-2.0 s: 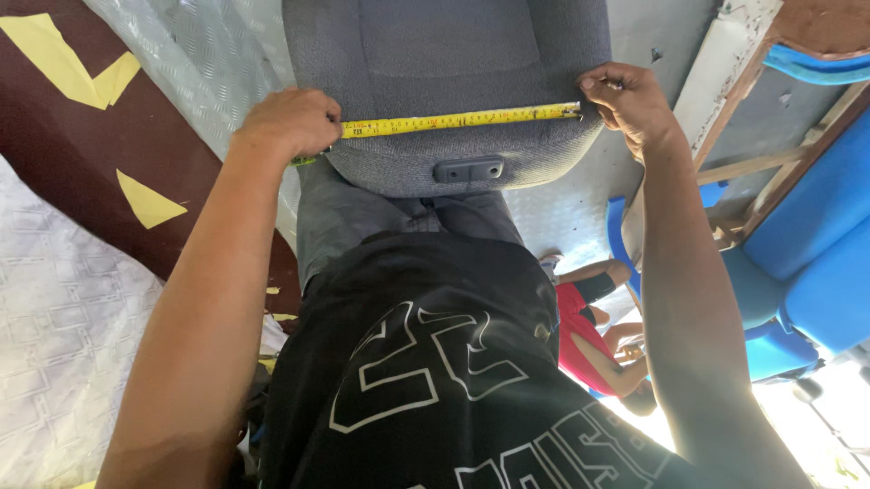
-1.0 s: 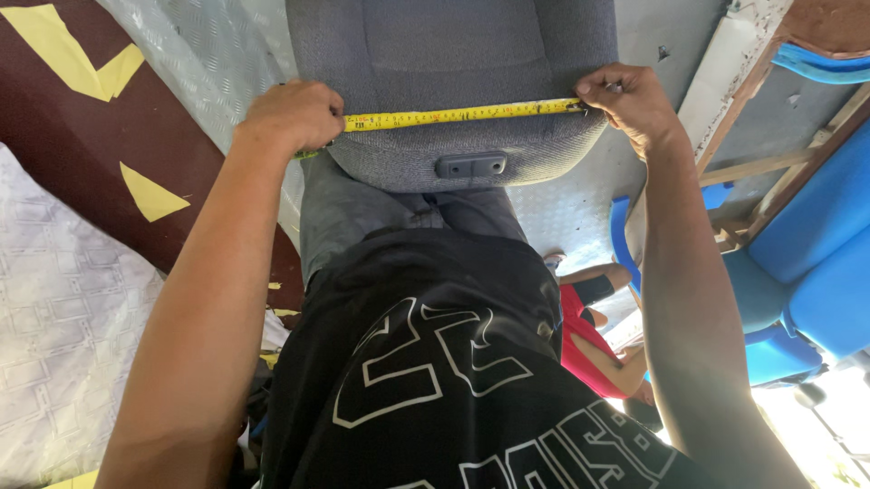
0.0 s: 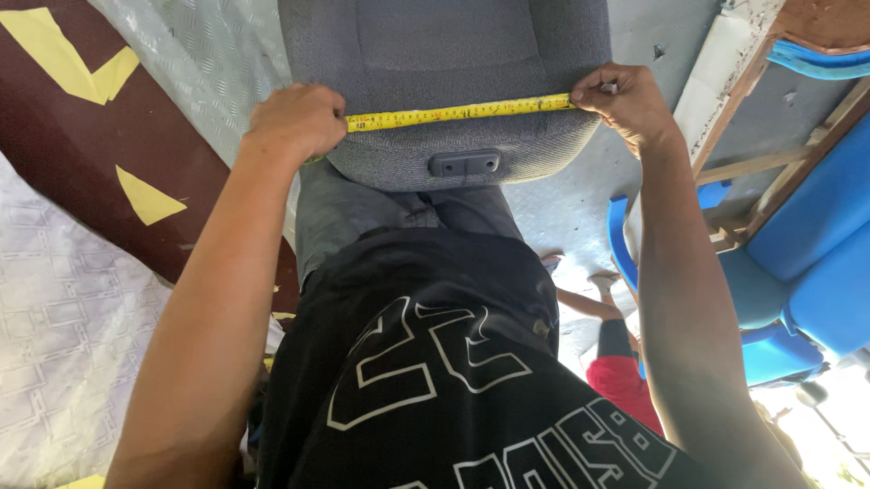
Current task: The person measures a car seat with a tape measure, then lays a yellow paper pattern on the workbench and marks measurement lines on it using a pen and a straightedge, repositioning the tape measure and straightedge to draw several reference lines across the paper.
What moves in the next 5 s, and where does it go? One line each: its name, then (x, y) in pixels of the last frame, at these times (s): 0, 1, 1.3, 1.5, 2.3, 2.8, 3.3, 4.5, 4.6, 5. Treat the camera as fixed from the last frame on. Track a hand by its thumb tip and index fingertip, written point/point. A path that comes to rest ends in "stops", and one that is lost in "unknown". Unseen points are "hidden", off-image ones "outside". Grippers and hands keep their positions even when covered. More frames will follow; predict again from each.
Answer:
tape measure: (313, 147) (310, 152) (311, 153) (310, 153) (310, 152) (309, 151) (310, 150) (319, 231) (331, 275) (288, 334)
left hand: (339, 122)/(349, 113) (336, 121)/(348, 118) (340, 121)/(349, 115) (339, 122)/(349, 115) (339, 120)/(347, 115) (339, 119)/(348, 114) (340, 115)/(351, 110) (340, 210)/(338, 193) (337, 235)/(337, 224) (250, 309)/(250, 279)
right hand: (555, 91)/(557, 83) (570, 65)/(564, 74) (569, 68)/(566, 73) (565, 76)/(565, 74) (565, 76)/(565, 75) (566, 72)/(564, 74) (566, 75)/(565, 74) (396, 144)/(402, 136) (359, 165)/(361, 154) (257, 144)/(263, 126)

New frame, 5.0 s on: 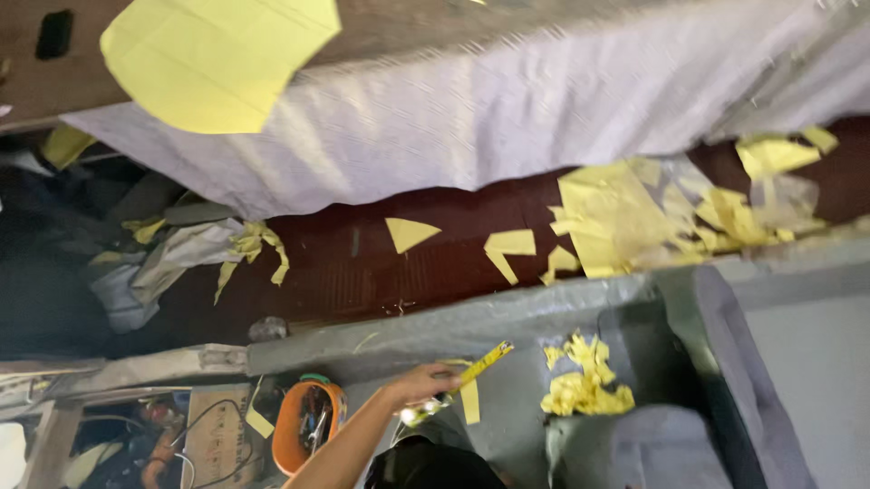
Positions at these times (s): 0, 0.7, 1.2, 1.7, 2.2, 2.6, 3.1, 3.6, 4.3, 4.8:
tape measure: (424, 406) (352, 265) (356, 62) outside stops
yellow paper pattern: (217, 54) (217, 54) (217, 54) (217, 54) (231, 40) (230, 36) (231, 35) outside outside (217, 37)
left hand: (465, 384)/(457, 370) (342, 251)/(353, 255) (352, 78)/(343, 87) (197, 42)/(198, 13) (204, 43)/(210, 35) (219, 35)/(215, 34) (219, 39)/(216, 37) outside (139, 55)/(151, 47) (222, 89)/(221, 67)
right hand: (607, 441)/(608, 442) (428, 257)/(431, 243) (368, 103)/(366, 89) (404, 36)/(408, 1) (297, 105)/(316, 81) (309, 97)/(310, 94) (303, 99)/(312, 95) (270, 55)/(284, 41) (298, 74)/(291, 58) (264, 88)/(271, 64)

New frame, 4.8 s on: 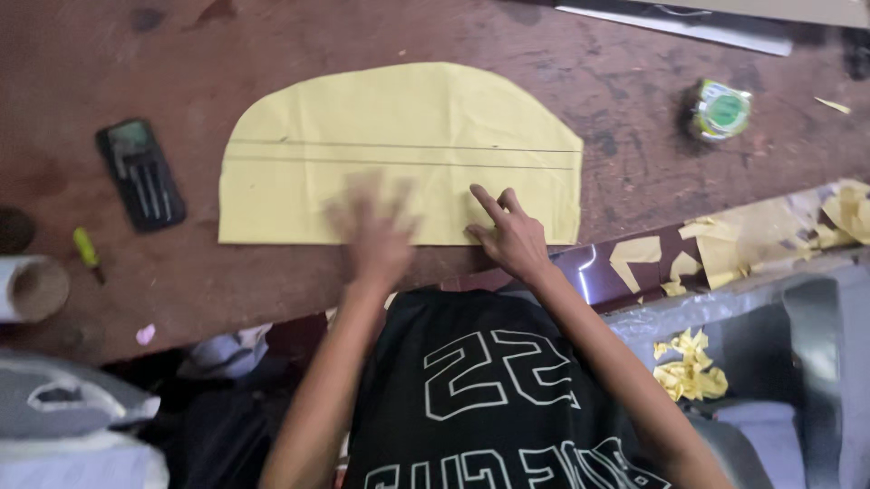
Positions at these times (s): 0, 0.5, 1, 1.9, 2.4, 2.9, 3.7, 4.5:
tape measure: (719, 111) (719, 111) (719, 111) (650, 185) (595, 280) (511, 312) (511, 292) (492, 282)
yellow paper pattern: (401, 160) (400, 164) (390, 144) (461, 170) stops
left hand: (403, 223)/(392, 186) (318, 231)/(277, 204) (304, 196)/(258, 161) (691, 202)/(635, 145) (626, 277)/(553, 240) (487, 322)/(467, 307) (529, 281)/(496, 245) (510, 273)/(482, 251)
right hand: (476, 233)/(481, 191) (556, 243)/(575, 213) (566, 240)/(583, 218) (654, 221)/(632, 167) (596, 254)/(576, 261) (518, 288)/(492, 293) (510, 178)/(502, 180) (492, 154)/(493, 147)

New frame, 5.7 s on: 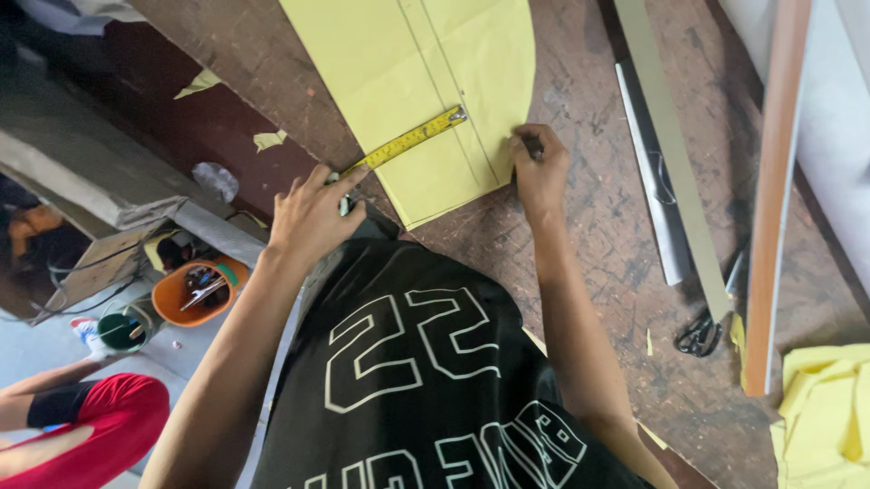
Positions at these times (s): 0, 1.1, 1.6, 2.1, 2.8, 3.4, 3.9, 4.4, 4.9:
tape measure: (340, 197) (339, 198) (339, 197) (339, 196) (280, 129) outside outside outside outside
small pen: (533, 149) (518, 152) (482, 131) (479, 131) (477, 106) (475, 84) (452, 40) outside outside
left hand: (360, 207)/(364, 170) (361, 209)/(364, 173) (358, 210)/(361, 173) (357, 210)/(360, 172) (305, 130)/(305, 88) outside outside outside outside
right hand: (513, 141)/(519, 127) (505, 169)/(514, 145) (480, 133)/(479, 122) (477, 131)/(475, 122) (489, 130)/(474, 107) (438, 112)/(457, 77) (421, 71)/(433, 32) outside outside

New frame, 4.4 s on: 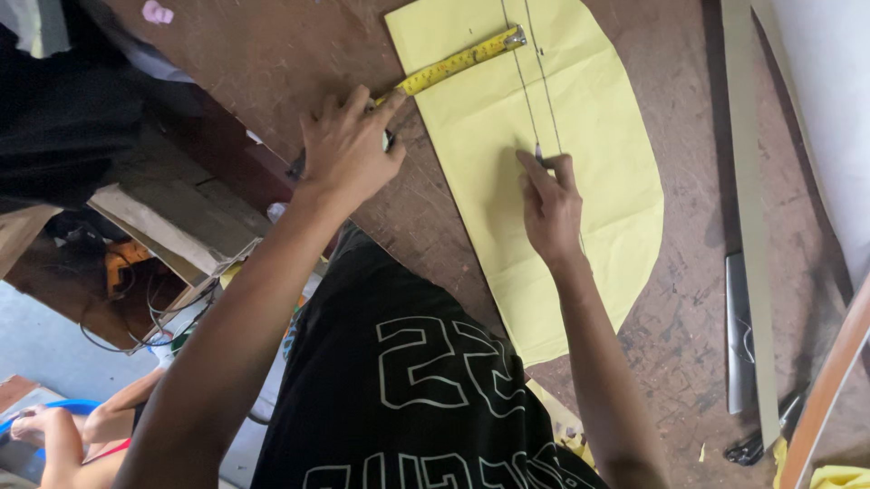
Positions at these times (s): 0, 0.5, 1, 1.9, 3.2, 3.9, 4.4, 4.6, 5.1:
tape measure: (381, 132) (377, 132) (375, 135) (347, 113) (336, 117) stops
long gray-brown straightedge: (752, 204) (752, 204) (752, 204) (707, 247) (481, 194) (461, 166) (458, 166) (455, 166) (461, 182)
small pen: (541, 155) (543, 71) (534, 64) (778, 308) hidden (597, 350) (600, 364) (600, 368) (598, 340)
left hand: (394, 144)/(395, 93) (391, 147)/(392, 99) (388, 148)/(388, 102) (376, 124)/(348, 31) (500, 142)/(486, 78) (497, 144)/(478, 73) (489, 146)/(474, 72) (487, 144)/(473, 72) (492, 150)/(476, 73)
right hand: (527, 178)/(523, 150) (539, 74)/(542, 58) (535, 66)/(535, 56) (718, 305)/(754, 298) (545, 333)/(578, 320) (558, 344)/(592, 337) (557, 354)/(597, 345) (559, 361)/(595, 351) (562, 349)/(587, 330)

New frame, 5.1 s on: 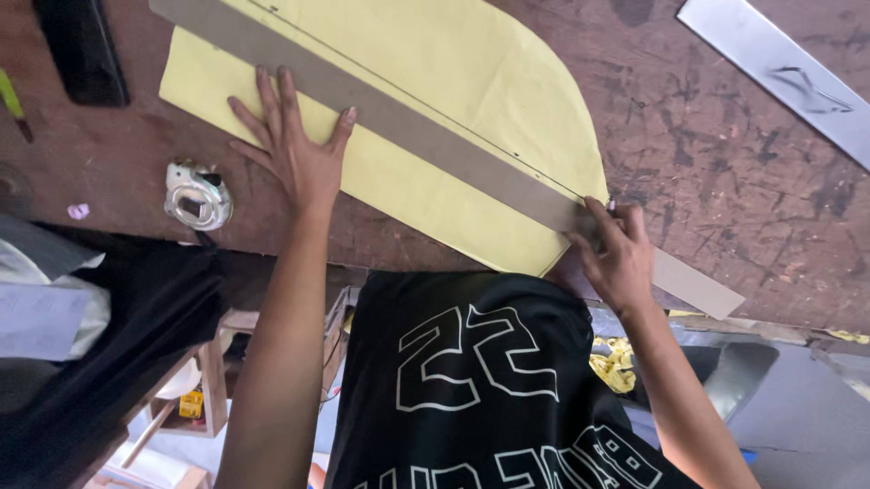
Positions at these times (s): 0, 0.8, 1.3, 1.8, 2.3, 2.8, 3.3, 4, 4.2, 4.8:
long gray-brown straightedge: (428, 143) (417, 140) (415, 139) (417, 140) (409, 131) (412, 126) (452, 150) (456, 146) (450, 132) (582, 8)
small pen: (612, 208) (617, 221) (561, 200) (507, 160) (252, 7) outside (616, 214) (646, 215) (667, 201) hidden
left hand: (355, 115)/(281, 70) (353, 121)/(280, 71) (354, 123)/(285, 72) (362, 120)/(285, 65) (372, 109)/(288, 59) (374, 102)/(288, 52) (362, 122)/(294, 81) (407, 202)/(363, 180) (419, 209)/(376, 188) (431, 177)/(357, 156)
right hand: (577, 242)/(593, 205) (573, 251)/(595, 214) (579, 217)/(569, 195) (524, 172)/(509, 157) (251, 5)/outside outside (627, 218)/(616, 210) (617, 258)/(640, 235) (617, 250)/(646, 221) (736, 133)/(750, 129)

